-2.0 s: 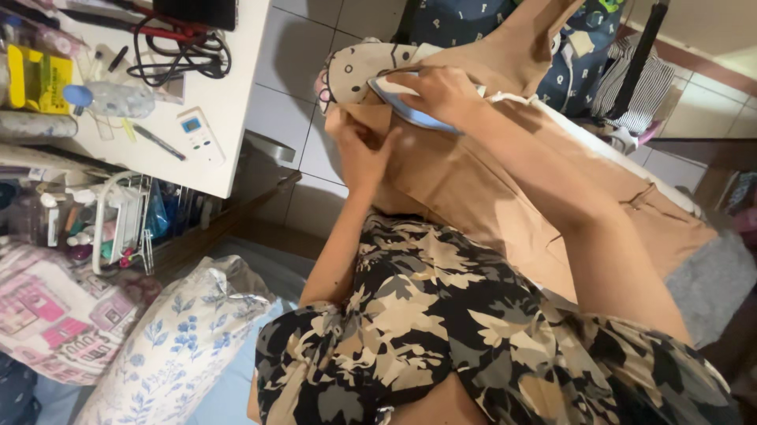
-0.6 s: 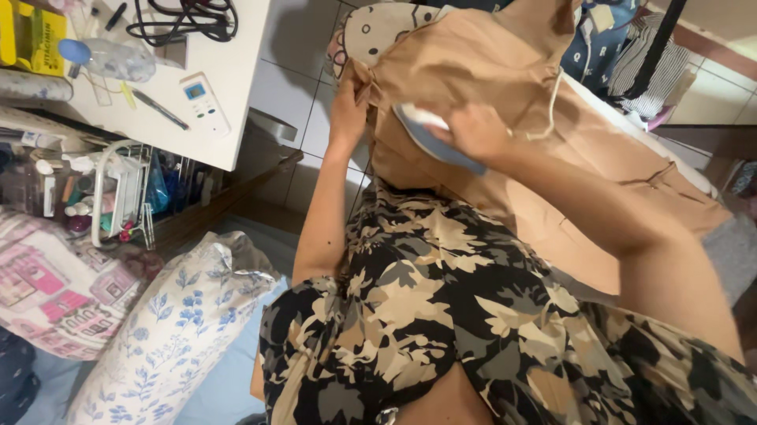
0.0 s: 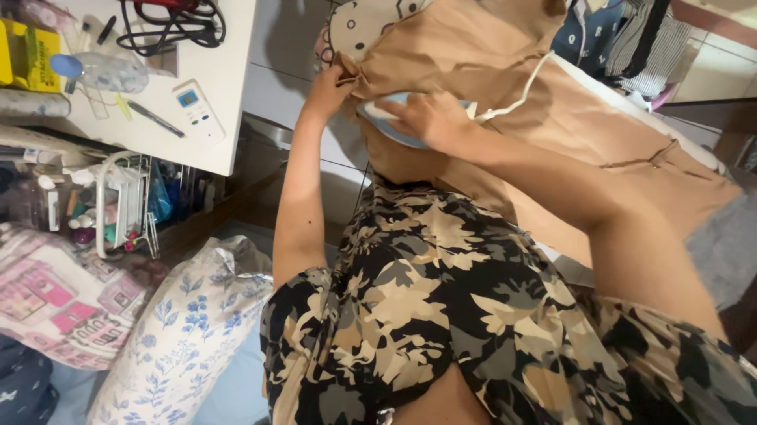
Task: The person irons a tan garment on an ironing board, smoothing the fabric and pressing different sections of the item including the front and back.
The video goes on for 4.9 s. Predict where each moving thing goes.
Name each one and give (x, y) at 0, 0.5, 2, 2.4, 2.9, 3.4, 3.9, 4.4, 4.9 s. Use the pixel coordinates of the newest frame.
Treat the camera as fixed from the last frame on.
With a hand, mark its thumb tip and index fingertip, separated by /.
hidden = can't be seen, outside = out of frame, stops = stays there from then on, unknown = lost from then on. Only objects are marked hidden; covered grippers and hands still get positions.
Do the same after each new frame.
blue and white iron: (412, 120) (473, 137) (562, 98) (564, 80) (455, 106) (444, 109) (478, 121) (544, 128) (530, 122)
tan buttoned garment: (520, 132) (529, 121) (543, 154) (546, 148) (521, 126) (519, 130) (521, 138) (504, 120) (498, 106)
left hand: (354, 83)/(349, 78) (352, 87)/(343, 75) (415, 20)/(411, 21) (363, 28)/(339, 21) (349, 83)/(341, 89) (347, 78)/(339, 78) (346, 77)/(338, 76) (343, 73)/(336, 74) (336, 70)/(329, 73)
right hand: (390, 126)/(373, 107) (462, 134)/(460, 106) (557, 79)/(569, 57) (564, 66)/(574, 50) (436, 95)/(425, 67) (434, 124)/(413, 111) (470, 146)/(448, 136) (529, 148)/(511, 131) (513, 156)/(491, 146)

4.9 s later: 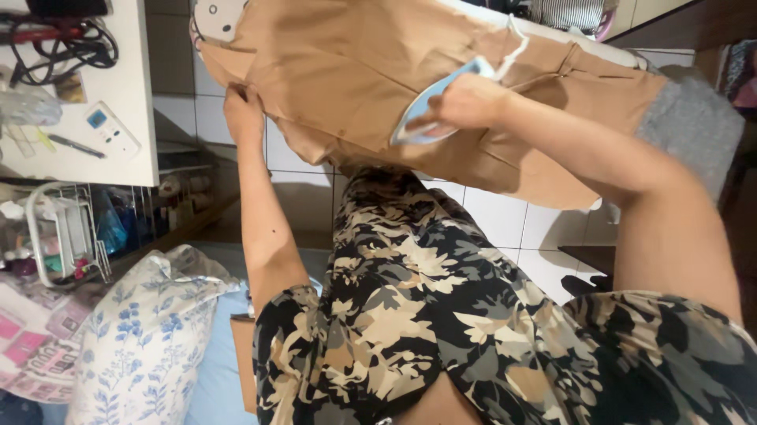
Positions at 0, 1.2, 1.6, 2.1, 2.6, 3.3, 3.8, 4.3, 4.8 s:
blue and white iron: (442, 104) (432, 91) (501, 51) (496, 73) (491, 96) (510, 87) (524, 81) (537, 100) (521, 118)
tan buttoned garment: (414, 92) (476, 117) (483, 106) (474, 107) (454, 105) (445, 100) (446, 87) (434, 103) (428, 87)
left hand: (251, 86)/(246, 90) (297, 21)/(290, 25) (294, 13)/(288, 19) (287, 11)/(283, 17) (277, 9)/(271, 16) (267, 5)/(263, 13) outside/(254, 8) outside/(252, 8) outside/(246, 10)
right hand: (434, 141)/(412, 134) (410, 99)/(398, 76) (497, 25)/(504, 6) unknown

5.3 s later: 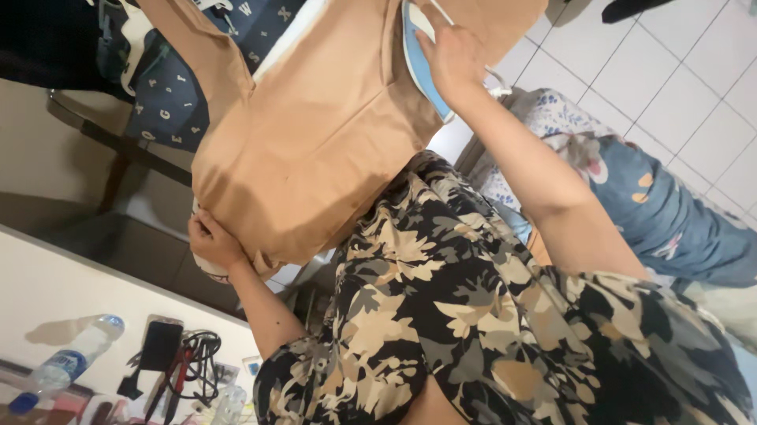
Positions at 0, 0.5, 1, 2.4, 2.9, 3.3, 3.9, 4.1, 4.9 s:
blue and white iron: (426, 59) (413, 78) (454, 21) outside outside outside (444, 57) (451, 48) (436, 27)
tan buttoned garment: (343, 128) (346, 114) (361, 107) (365, 113) (372, 124) (348, 131) (349, 117) (359, 104) (360, 97)
left hand: (201, 212)/(210, 216) (201, 209)/(209, 213) (209, 204)/(215, 207) (213, 201)/(219, 202) (227, 214)/(230, 217) (321, 183)/(294, 200) (390, 168)/(382, 173) (381, 151)/(376, 156) (349, 148)/(342, 153)
right hand: (418, 41)/(429, 13) (411, 55)/(422, 24) outside outside outside outside (442, 69)/(416, 64) (442, 62)/(416, 57) (419, 38)/(397, 35)

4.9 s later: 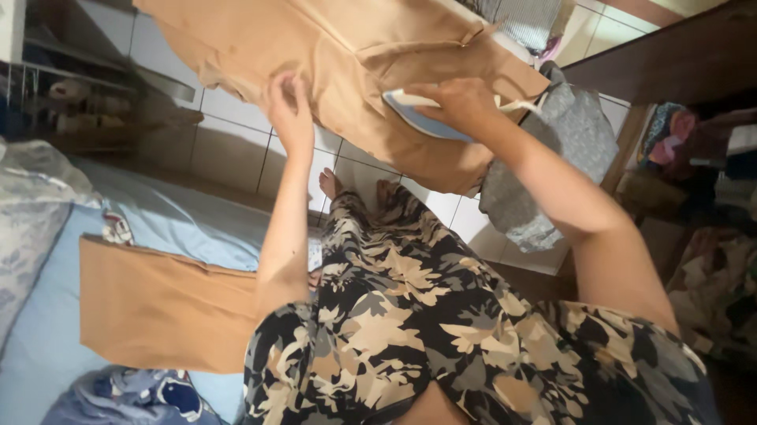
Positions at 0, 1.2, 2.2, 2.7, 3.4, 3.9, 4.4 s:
blue and white iron: (433, 113) (478, 66) (570, 157) (565, 158) (569, 171) (601, 163) (499, 79)
tan buttoned garment: (349, 71) (284, 43) (316, 54) (341, 62) (341, 48) (350, 61) (363, 78)
left hand: (295, 81)/(287, 76) outside outside outside (416, 105)/(425, 84) (491, 186)/(495, 174) (493, 179)/(497, 167)
right hand: (420, 103)/(415, 82) (473, 48)/(484, 20) (530, 107)/(566, 76) unknown

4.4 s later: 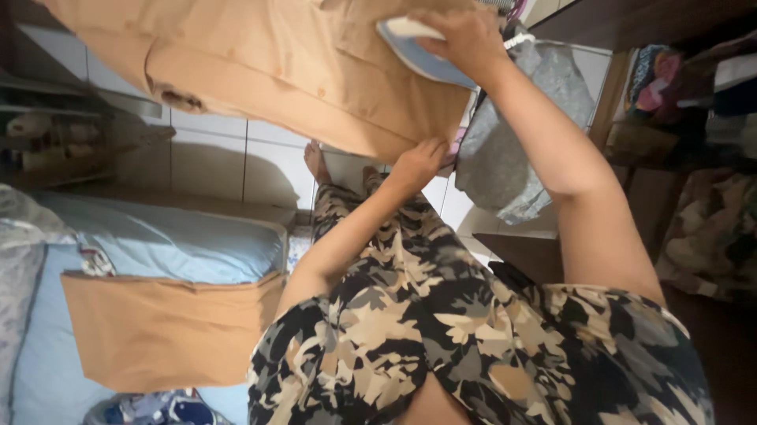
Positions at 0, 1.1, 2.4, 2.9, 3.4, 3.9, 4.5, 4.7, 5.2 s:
blue and white iron: (431, 52) (411, 118) (404, 67) (397, 77) (381, 39) outside (348, 83) (362, 91) (334, 77)
tan buttoned garment: (284, 61) (302, 63) (302, 63) (302, 63) (302, 63) (302, 63) (302, 63) (302, 63) (296, 71)
left hand: (442, 158)/(444, 145) (272, 62)/(247, 32) (259, 63)/(214, 25) (259, 62)/(218, 28) (267, 64)/(230, 31) (240, 59)/(182, 52) (222, 59)/(212, 64) (219, 58)/(210, 64) (215, 64)/(203, 60)
right hand: (420, 50)/(414, 24) (399, 108)/(393, 86) (397, 87)/(383, 72) (389, 104)/(374, 84) outside (392, 5)/outside (351, 120)/(335, 95) (358, 108)/(346, 80) (318, 94)/(320, 67)

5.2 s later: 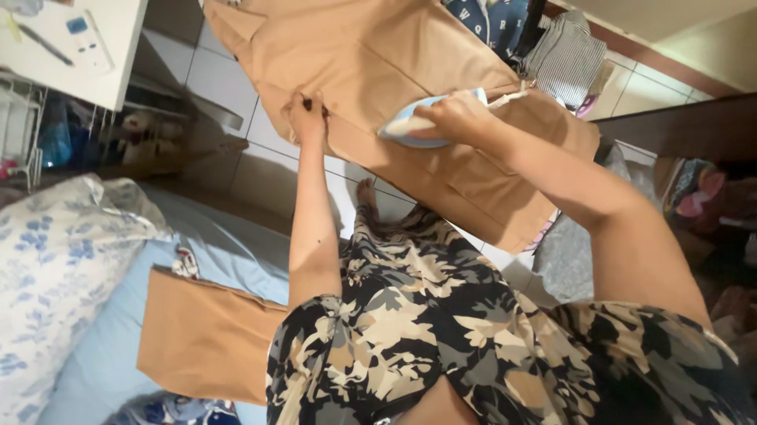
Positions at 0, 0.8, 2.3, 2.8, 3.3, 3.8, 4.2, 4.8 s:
blue and white iron: (431, 123) (509, 150) hidden hidden hidden (620, 201) (647, 178) (647, 178)
tan buttoned garment: (396, 112) (435, 100) (421, 98) (421, 98) (421, 98) (421, 98) (421, 98) (437, 65)
grey cloth: (572, 242) (572, 242) (643, 226) (642, 214) (620, 207) (629, 155) stops
left hand: (319, 94)/(309, 89) (333, 105)/(326, 107) (635, 151)/(638, 137) (610, 233)/(614, 224) (554, 281)/(560, 279) (493, 223)/(510, 219) (295, 122)/(268, 119) (321, 95)/(282, 76)
right hand: (414, 134)/(420, 112) (498, 144)/(518, 140) unknown

